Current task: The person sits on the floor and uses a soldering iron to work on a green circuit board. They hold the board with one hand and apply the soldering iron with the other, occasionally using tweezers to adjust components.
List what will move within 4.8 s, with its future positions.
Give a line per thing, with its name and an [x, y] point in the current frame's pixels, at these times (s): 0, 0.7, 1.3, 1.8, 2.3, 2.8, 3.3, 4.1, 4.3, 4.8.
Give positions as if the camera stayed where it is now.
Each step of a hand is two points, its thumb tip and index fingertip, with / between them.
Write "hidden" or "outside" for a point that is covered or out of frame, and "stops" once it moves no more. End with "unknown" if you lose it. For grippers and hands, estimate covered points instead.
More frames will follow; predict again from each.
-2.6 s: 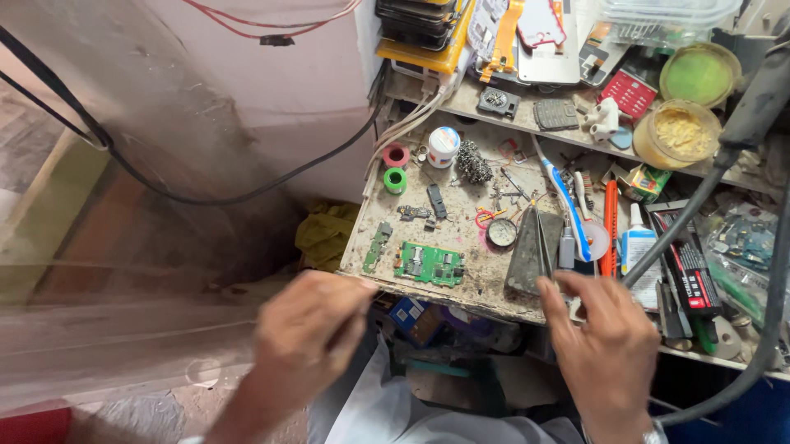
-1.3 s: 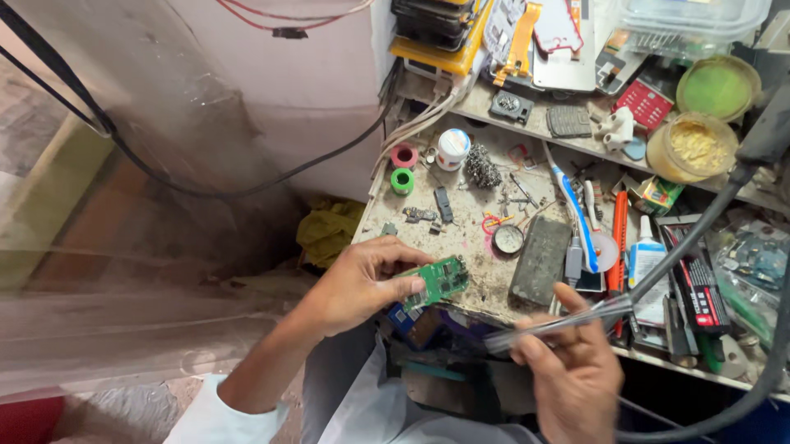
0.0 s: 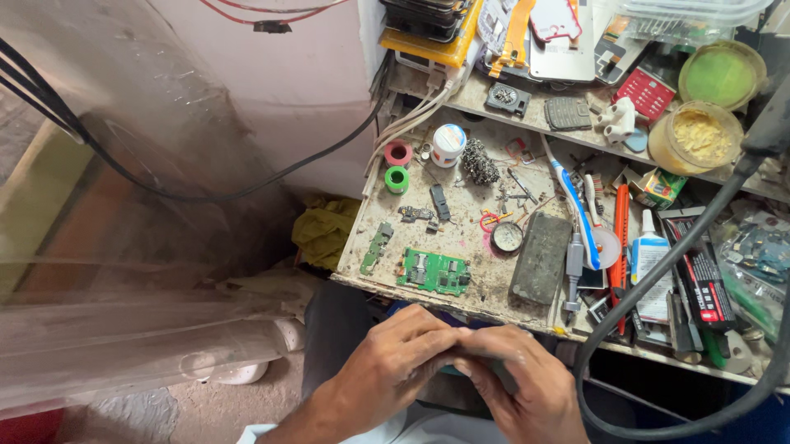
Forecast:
metal tweezers: hidden [415, 260] [421, 267] [421, 266] [421, 266] [424, 268] [427, 269] [417, 298] [419, 304] [420, 293]
left hand: [452, 362]/[464, 334] [437, 278]/[433, 261] [438, 284]/[430, 262] [438, 284]/[432, 262] [439, 282]/[430, 260] [442, 282]/[434, 261] [444, 283]/[437, 263] [433, 307]/[436, 295] [431, 310]/[434, 297] [436, 305]/[437, 281]
right hand: [464, 367]/[474, 341] [507, 345]/[516, 333] [507, 342]/[515, 330] [506, 341]/[513, 330] [506, 338]/[513, 328] [505, 338]/[513, 328] [506, 338]/[514, 328] [513, 349]/[521, 339] stops

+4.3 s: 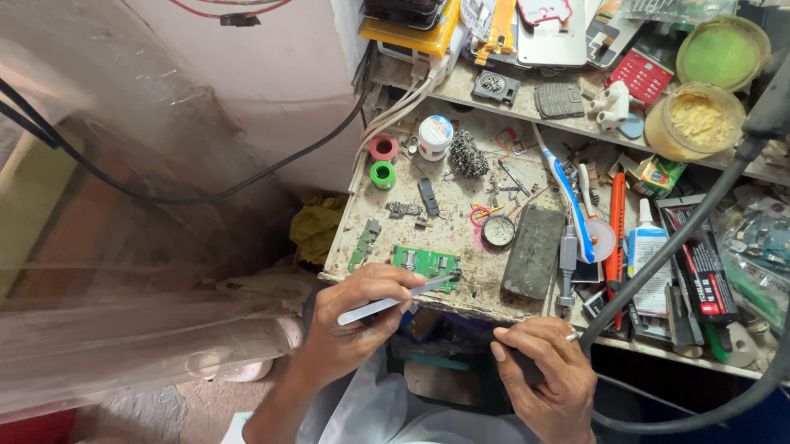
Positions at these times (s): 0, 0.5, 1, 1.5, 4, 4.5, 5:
metal tweezers: [393, 300] [395, 288] [398, 293] [436, 303] hidden hidden [548, 258]
left hand: [406, 305]/[407, 292] [413, 301]/[412, 276] [413, 301]/[413, 281] [417, 353]/[428, 331] unknown

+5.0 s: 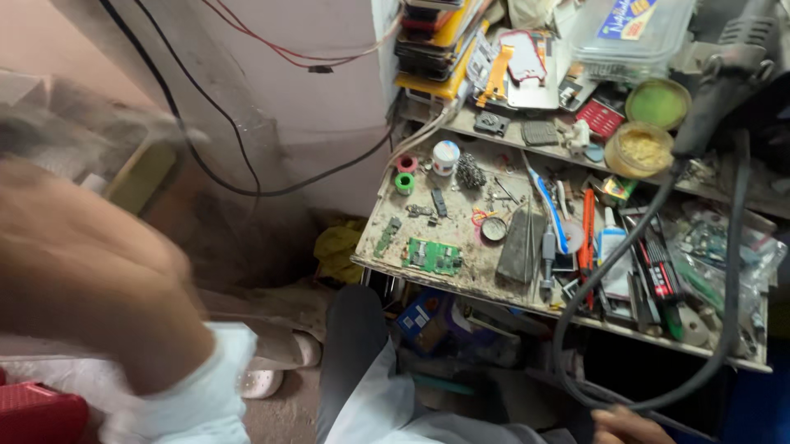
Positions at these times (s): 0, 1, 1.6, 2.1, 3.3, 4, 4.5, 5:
blue-handled soldering iron: hidden [533, 326] [507, 307] [501, 300] [505, 302] stops
left hand: [228, 252]/[107, 209] [416, 256]/[418, 234] [415, 239]/[417, 204] [413, 238]/[412, 188] stops
right hand: outside/[561, 388] [532, 331]/[534, 302] [495, 308]/[503, 290] [488, 302]/[493, 284] [492, 303]/[499, 285] [500, 290]/[503, 280] stops

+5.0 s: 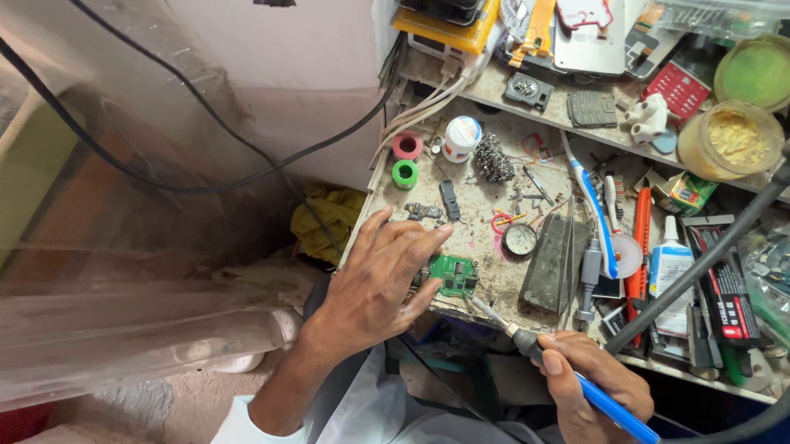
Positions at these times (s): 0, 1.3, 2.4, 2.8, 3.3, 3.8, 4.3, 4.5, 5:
green circuit board: [451, 275] [433, 279] [430, 307] [431, 309] [433, 309] stops
blue-handled soldering iron: [562, 369] [595, 399] [568, 388] [541, 415] [566, 380] [573, 361] stops
left hand: [437, 284]/[445, 223] [443, 305]/[425, 260] [434, 323]/[421, 279] [433, 320]/[421, 278] [435, 320]/[425, 280] stops
right hand: [552, 355]/[553, 339] [582, 389]/[582, 359] [549, 374]/[554, 350] [530, 411]/[539, 385] [540, 366]/[549, 344] [543, 340]/[543, 323] stops

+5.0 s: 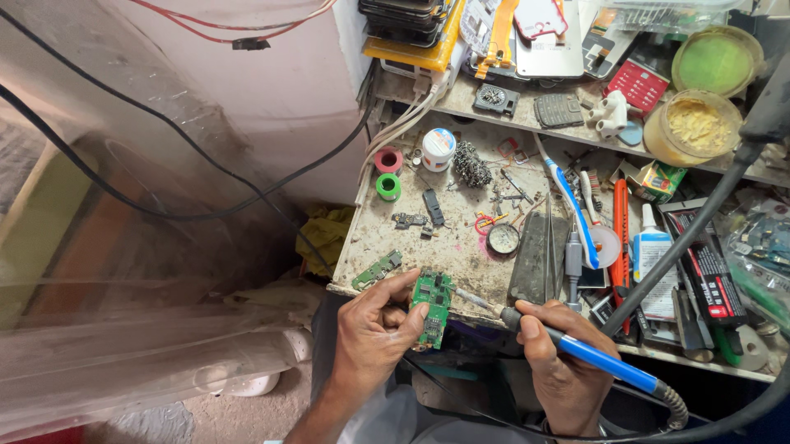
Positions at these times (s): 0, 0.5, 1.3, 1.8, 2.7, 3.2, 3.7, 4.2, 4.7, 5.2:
green circuit board: [431, 308] [431, 308] [431, 308] [430, 309] [444, 295] [452, 286] [443, 278] stops
blue-handled soldering iron: [555, 338] [556, 339] [554, 339] [554, 339] [572, 402] [571, 386] [565, 371] [562, 363] [566, 383] [565, 391]
left hand: [424, 310]/[415, 272] [425, 310]/[416, 272] [424, 310]/[415, 271] [423, 311]/[414, 272] [432, 297]/[446, 273] [446, 287]/[452, 266] [438, 301]/[433, 268] [436, 295]/[429, 259] stops
right hand: [523, 318]/[524, 303] [523, 319]/[523, 302] [522, 318]/[522, 302] [522, 318]/[522, 303] [544, 375]/[550, 354] [543, 362]/[547, 342] [538, 349]/[542, 329] [533, 342]/[537, 323] [555, 372]/[557, 351] [551, 377]/[555, 354]

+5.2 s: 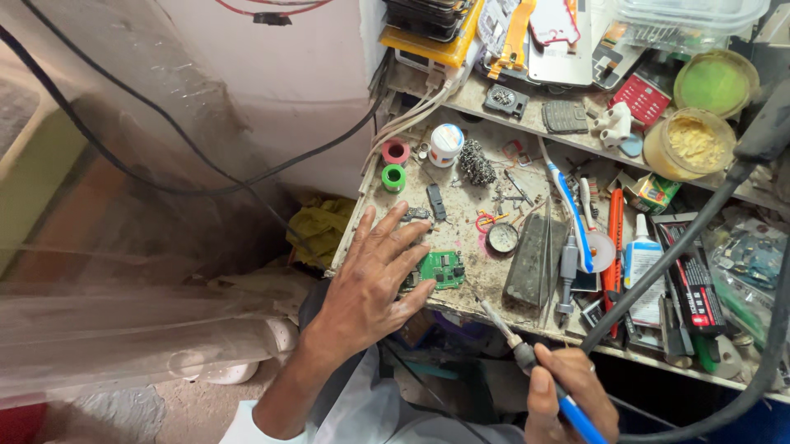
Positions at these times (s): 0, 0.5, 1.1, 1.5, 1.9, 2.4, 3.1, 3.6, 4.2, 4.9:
blue-handled soldering iron: [552, 385] [554, 352] [553, 346] [556, 347] [554, 344] [555, 344] [559, 344] [563, 347] [565, 349] [564, 353]
right hand: [539, 370]/[544, 350] [534, 327]/[533, 315] [534, 318]/[531, 309] [536, 318]/[531, 309] [535, 317]/[531, 308] [535, 317]/[531, 308] [543, 317]/[536, 309] [549, 318]/[541, 310] stops

